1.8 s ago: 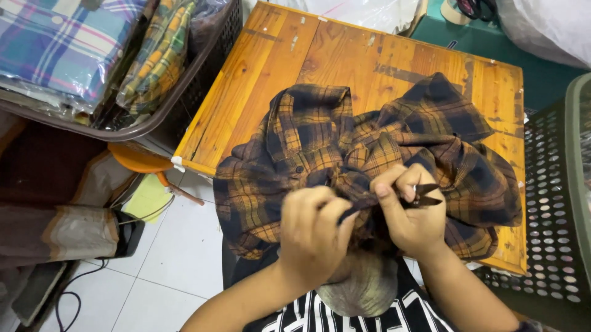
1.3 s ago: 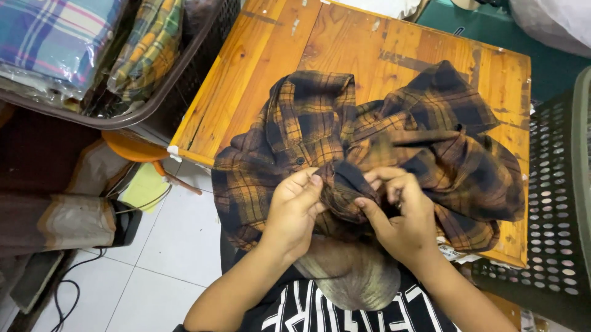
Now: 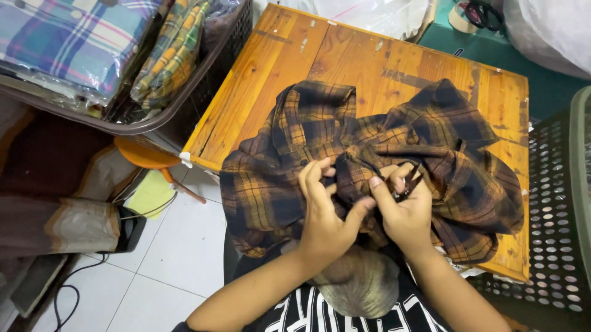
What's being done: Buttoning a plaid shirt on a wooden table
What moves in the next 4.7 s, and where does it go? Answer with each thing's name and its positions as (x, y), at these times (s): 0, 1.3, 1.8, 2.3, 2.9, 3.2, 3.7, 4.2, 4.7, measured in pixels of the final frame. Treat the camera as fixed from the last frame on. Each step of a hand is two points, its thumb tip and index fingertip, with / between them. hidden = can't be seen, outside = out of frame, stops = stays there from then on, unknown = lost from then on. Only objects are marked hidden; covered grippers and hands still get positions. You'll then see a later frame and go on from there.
orange and navy plaid shirt: (367, 166) (350, 167) (367, 168) (370, 168) (366, 166) (373, 168) (376, 169) (376, 166) (368, 166)
black thread snips: (408, 184) (411, 150) (434, 167) (414, 169) (402, 183) (407, 193) (413, 239) (423, 210) (414, 182)
left hand: (372, 200)/(327, 159) (357, 193)/(353, 184) (345, 218)/(350, 221) (376, 221)/(366, 214) (352, 196)/(344, 194) (348, 203)/(341, 217) (338, 189)/(332, 211) (365, 231)/(364, 182) (355, 218)/(350, 201)
right hand: (378, 175)/(399, 192) (380, 152)/(399, 160) (402, 167)/(419, 182) (391, 171)/(403, 182) (360, 195)/(394, 194) (363, 195)/(401, 202) (359, 218)/(401, 234) (377, 211)/(411, 224) (375, 192)/(405, 199)

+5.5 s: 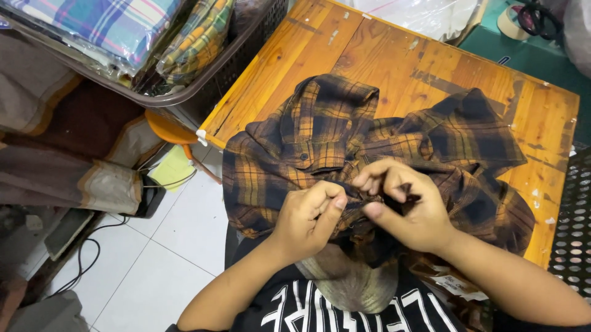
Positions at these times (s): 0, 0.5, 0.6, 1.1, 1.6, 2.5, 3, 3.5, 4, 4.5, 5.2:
black thread snips: (408, 194) (417, 189) (415, 188) (422, 207) (422, 186) (409, 185) (422, 189) (423, 186) (424, 183) (416, 180) (406, 176)
left hand: (341, 198)/(347, 206) (358, 226)/(346, 199) (360, 220)/(347, 203) (345, 198)/(351, 200) (331, 190)/(337, 199) (320, 171)/(324, 179) (313, 181)/(318, 188) (353, 191)/(356, 195) (353, 186)/(354, 194) (333, 162)/(335, 172) (336, 202)/(334, 197)
right hand: (361, 203)/(400, 208) (362, 204)/(408, 208) (363, 201)/(408, 209) (361, 208)/(411, 224) (382, 176)/(410, 203) (366, 184)/(404, 203) (380, 178)/(413, 206) (382, 213)/(408, 243) (383, 184)/(408, 197) (364, 205)/(397, 219) (367, 189)/(405, 192)

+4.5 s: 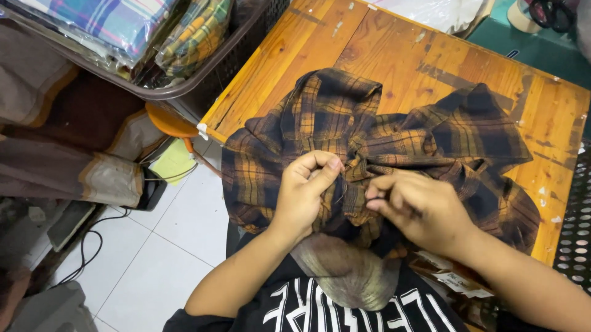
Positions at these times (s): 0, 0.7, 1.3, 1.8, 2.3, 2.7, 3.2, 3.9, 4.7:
black thread snips: (423, 177) (413, 173) (390, 259) (399, 261) (398, 258) (405, 258) hidden hidden (419, 227)
left hand: (337, 158)/(339, 168) (341, 199)/(338, 194) (313, 183)/(322, 195) (350, 202)/(357, 193) (329, 196)/(332, 199) (340, 208)/(332, 203) (344, 201)/(353, 174) (355, 187)/(354, 188) (322, 179)/(316, 187)
right hand: (369, 202)/(403, 217) (372, 186)/(411, 189) (367, 228)/(380, 231) (374, 232)/(381, 233) (377, 233)/(382, 233) (366, 223)/(386, 238) (371, 195)/(411, 223) (385, 254)/(390, 221) (384, 191)/(398, 212)

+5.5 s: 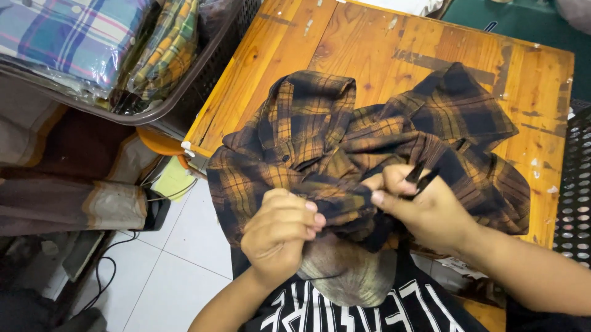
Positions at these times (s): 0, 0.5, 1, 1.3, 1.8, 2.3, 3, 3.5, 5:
black thread snips: (417, 182) (403, 180) (393, 175) (385, 172) (374, 168) (369, 179) (386, 171) (377, 169) hidden
left hand: (314, 217)/(315, 236) (316, 213)/(319, 222) (367, 247)/(351, 199) (350, 217)/(350, 213) (357, 214)/(350, 184) (351, 207)/(342, 193) (343, 200)/(338, 190) (343, 198)/(337, 194) (337, 199)/(328, 194)
right hand: (372, 196)/(410, 196) (365, 194)/(395, 190) (358, 195)/(390, 185) (350, 196)/(380, 186) (348, 196)/(370, 182) (346, 194)/(365, 186) (346, 185)/(384, 187) (341, 175)/(373, 184) (355, 173)/(370, 201)

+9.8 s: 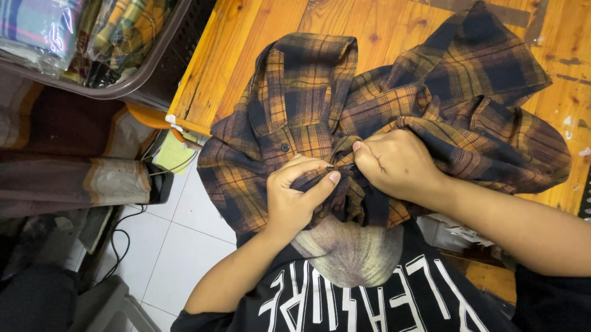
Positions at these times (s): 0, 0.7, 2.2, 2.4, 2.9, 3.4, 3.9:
right hand: (355, 142)/(381, 172) (353, 141)/(379, 173) (354, 142)/(381, 171) (354, 143)/(380, 172) (355, 143)/(379, 172) (354, 142)/(378, 171) (418, 85)/(392, 72)

